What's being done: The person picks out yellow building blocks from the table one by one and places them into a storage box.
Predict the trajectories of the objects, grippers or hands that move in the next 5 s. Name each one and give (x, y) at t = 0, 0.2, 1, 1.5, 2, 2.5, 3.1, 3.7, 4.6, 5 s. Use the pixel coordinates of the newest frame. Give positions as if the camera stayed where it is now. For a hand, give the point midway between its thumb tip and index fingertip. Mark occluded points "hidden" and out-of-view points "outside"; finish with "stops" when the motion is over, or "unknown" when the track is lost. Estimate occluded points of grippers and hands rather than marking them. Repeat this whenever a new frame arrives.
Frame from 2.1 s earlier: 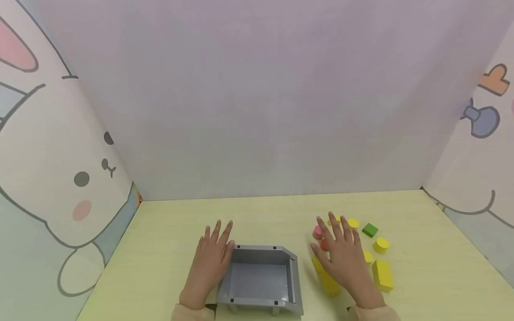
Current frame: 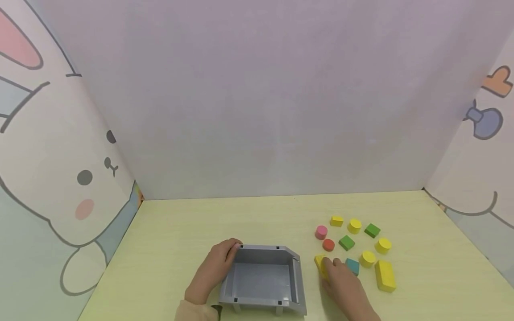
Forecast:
long flat yellow block: (325, 272) (325, 271) (324, 263) (317, 261) (305, 262) (287, 265) (272, 273) (267, 276) (268, 285) (269, 288)
right hand: (327, 271) (328, 271) (328, 264) (322, 262) (312, 263) (295, 267) (283, 277) (275, 276) (273, 284) (272, 287)

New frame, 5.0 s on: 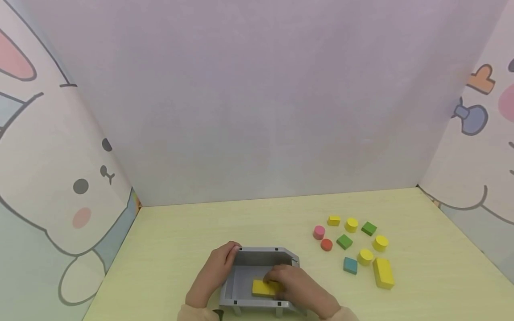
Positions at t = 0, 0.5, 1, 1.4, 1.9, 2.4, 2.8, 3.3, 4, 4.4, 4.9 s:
yellow cylinder block: (365, 257) (365, 257) (365, 257) (365, 257) (365, 257) (365, 257) (365, 257) (364, 257) (365, 255) (361, 254) (348, 256)
right hand: (272, 288) (272, 289) (277, 278) (290, 270) (322, 254) (348, 254) (358, 252) (363, 254) (364, 253) (361, 252) (350, 253)

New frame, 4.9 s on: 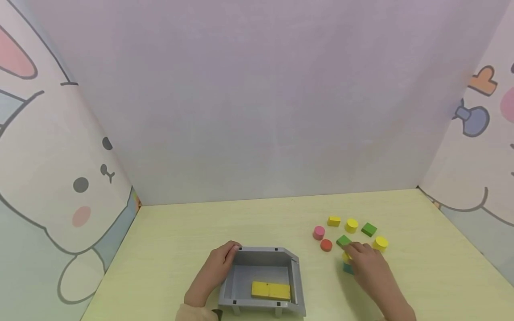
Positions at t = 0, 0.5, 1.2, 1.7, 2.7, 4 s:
yellow cylinder block: (348, 257) (334, 259) (321, 261) (306, 264) (282, 274) hidden
right hand: (350, 254) (337, 256) (325, 257) (310, 261) (286, 273) (281, 277)

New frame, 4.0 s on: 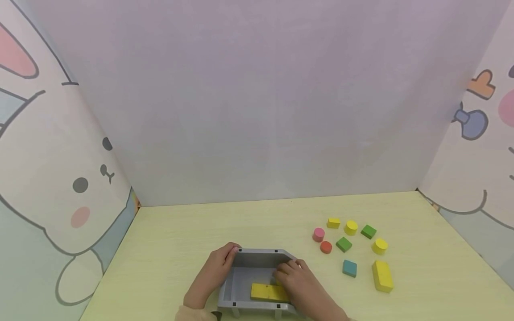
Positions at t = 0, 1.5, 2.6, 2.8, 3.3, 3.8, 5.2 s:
right hand: (281, 279) (292, 271) (327, 264) (332, 262) (351, 261) (365, 263) (379, 265)

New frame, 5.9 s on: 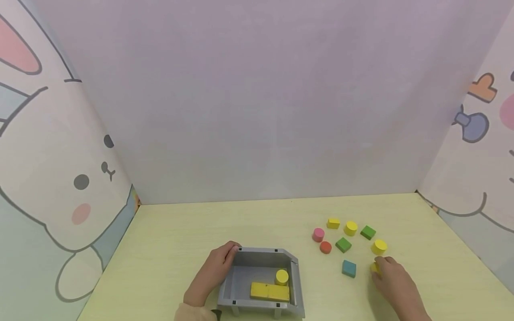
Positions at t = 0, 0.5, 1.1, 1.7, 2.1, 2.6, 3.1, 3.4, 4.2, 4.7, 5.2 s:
thick yellow rectangular block: (376, 269) (373, 268) (367, 267) (356, 266) (345, 264) (331, 263) (318, 264) (307, 264) (283, 271) (269, 276) (263, 281)
right hand: (378, 266) (375, 265) (368, 264) (356, 262) (345, 259) (332, 259) (319, 259) (309, 260) (286, 270) (270, 274) (263, 279)

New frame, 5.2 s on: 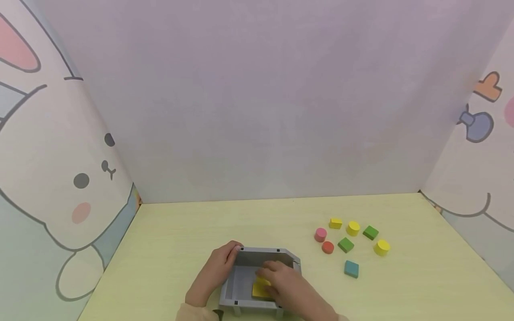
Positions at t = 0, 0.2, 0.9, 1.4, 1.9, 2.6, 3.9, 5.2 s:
right hand: (265, 279) (265, 280) (266, 284) (265, 286) (267, 279) (275, 271) (312, 252) (350, 244)

